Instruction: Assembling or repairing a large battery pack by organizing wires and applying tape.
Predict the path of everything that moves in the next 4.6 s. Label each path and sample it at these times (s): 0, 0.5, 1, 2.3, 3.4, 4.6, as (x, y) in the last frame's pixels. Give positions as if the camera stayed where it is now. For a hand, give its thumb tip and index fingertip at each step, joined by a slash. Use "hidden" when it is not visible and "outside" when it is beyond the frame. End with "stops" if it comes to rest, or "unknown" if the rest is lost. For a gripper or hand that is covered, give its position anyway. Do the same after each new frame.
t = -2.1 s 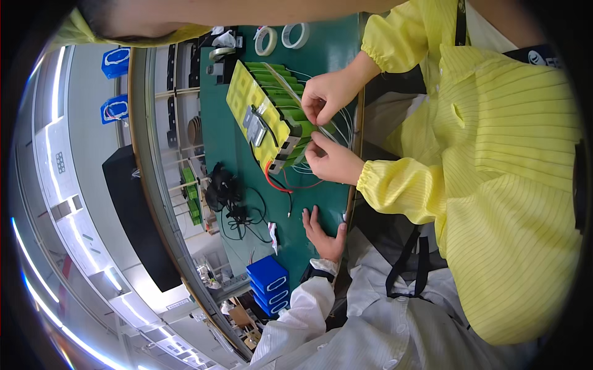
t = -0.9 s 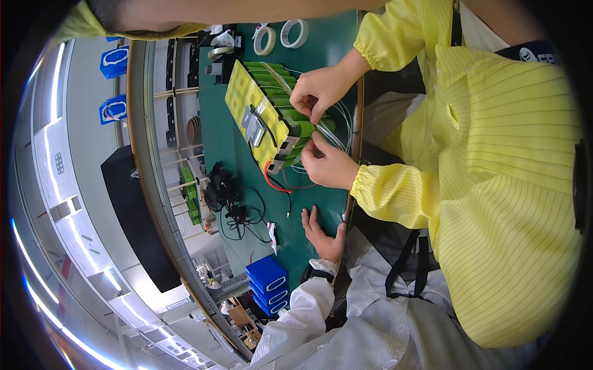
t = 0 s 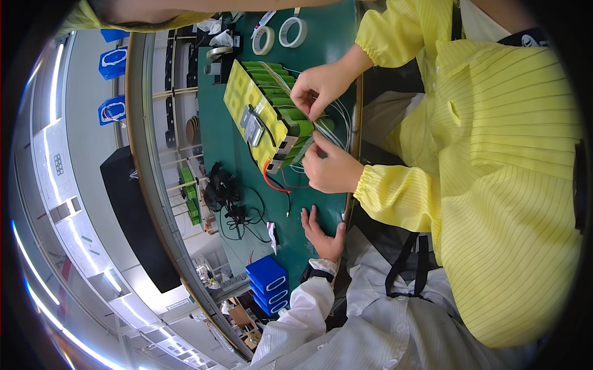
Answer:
right hand: (318, 155)/(326, 151) (358, 150)/(357, 140) (340, 163)/(338, 159) (332, 141)/(332, 143) (322, 133)/(327, 132) (326, 140)/(330, 136)

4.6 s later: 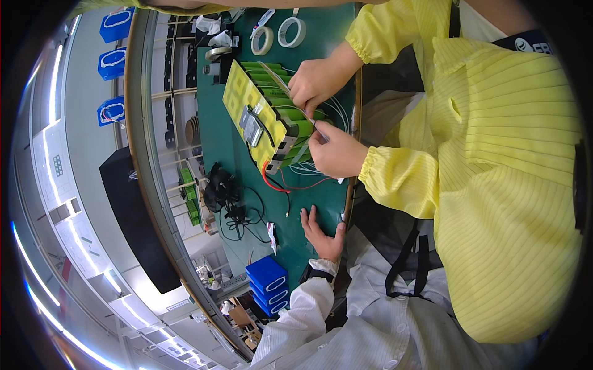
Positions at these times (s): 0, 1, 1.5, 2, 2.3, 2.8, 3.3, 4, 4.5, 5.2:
right hand: (325, 141)/(330, 136) (332, 133)/(325, 135) (320, 157)/(315, 148) (329, 127)/(315, 135) (334, 121)/(315, 135) (334, 120)/(317, 133) (331, 130)/(320, 137) (328, 127)/(322, 134) (326, 128)/(322, 135) (321, 140)/(321, 143)

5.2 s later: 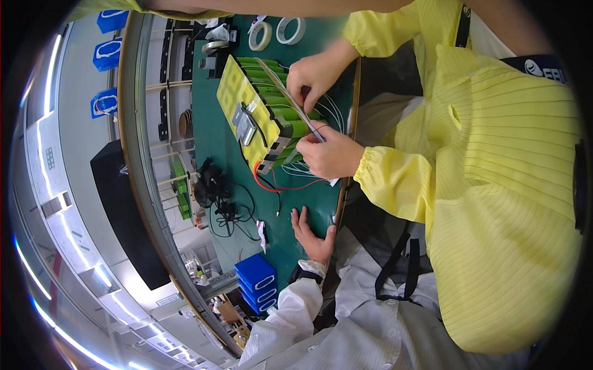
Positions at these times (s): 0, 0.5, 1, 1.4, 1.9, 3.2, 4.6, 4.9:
bundle of thin white wires with connector: (320, 138) (329, 141) (330, 130) (324, 130) (324, 120) (323, 126) (322, 133) (324, 133)
left hand: (335, 225)/(304, 208) (335, 224)/(305, 208) (334, 225)/(303, 210) (334, 223)/(306, 207) (311, 207)/(298, 198) (298, 193)/(286, 199) stops
right hand: (318, 139)/(318, 142) (329, 130)/(321, 140) (337, 137)/(342, 137) (334, 136)/(339, 136) (325, 133)/(326, 130) (322, 148)/(327, 149) (322, 164)/(315, 160) (323, 164)/(314, 160)

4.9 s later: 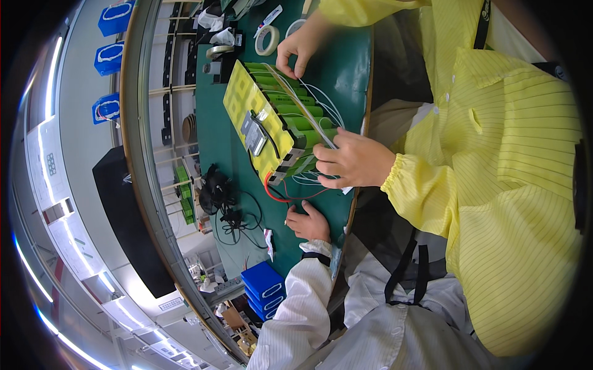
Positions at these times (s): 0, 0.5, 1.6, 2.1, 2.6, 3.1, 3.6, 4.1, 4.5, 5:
bundle of thin white wires with connector: (331, 142) (331, 136) (327, 135) (328, 131) (325, 134) (324, 136) (324, 135) (318, 138) (327, 142) (325, 142)
right hand: (332, 175)/(323, 171) (335, 173)/(330, 175) (330, 152)/(330, 145) (331, 144)/(320, 146) (334, 162)/(334, 165) (333, 167)/(325, 173) (334, 166)/(325, 169) (331, 169)/(323, 173) (327, 181)/(317, 182) (327, 171)/(318, 171)

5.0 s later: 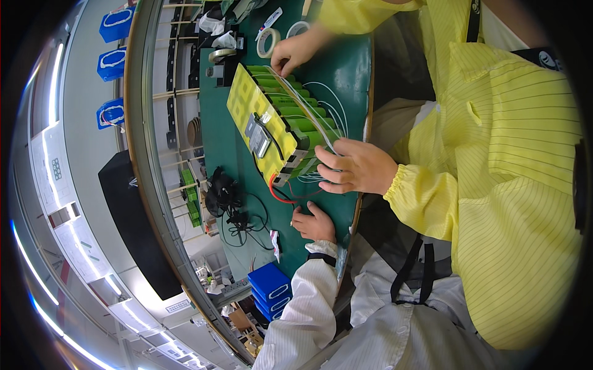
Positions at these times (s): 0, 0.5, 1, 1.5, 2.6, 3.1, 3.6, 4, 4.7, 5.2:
bundle of thin white wires with connector: (330, 143) (327, 138) (325, 135) (323, 132) (322, 130) (321, 131) (321, 131) (329, 128) (322, 131) (323, 131)
right hand: (332, 172)/(323, 172) (326, 169)/(322, 164) (323, 167)/(326, 161) (319, 161)/(323, 157) (317, 159)/(324, 158) (317, 159)/(324, 159) (317, 158)/(324, 159) (321, 159)/(327, 159) stops

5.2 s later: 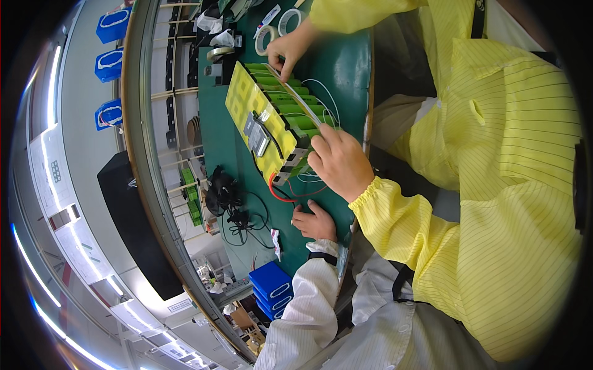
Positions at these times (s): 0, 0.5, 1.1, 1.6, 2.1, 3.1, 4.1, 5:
bundle of thin white wires with connector: (322, 128) (318, 127) (327, 125) (311, 131) (325, 128) (329, 132) (333, 143) (331, 142)
right hand: (319, 160)/(325, 158) (314, 158)/(320, 157) (318, 155)/(322, 153) (315, 157)/(319, 154) (318, 157)/(319, 151) (321, 156)/(323, 153) (335, 144)/(342, 141) (336, 142)/(340, 141)

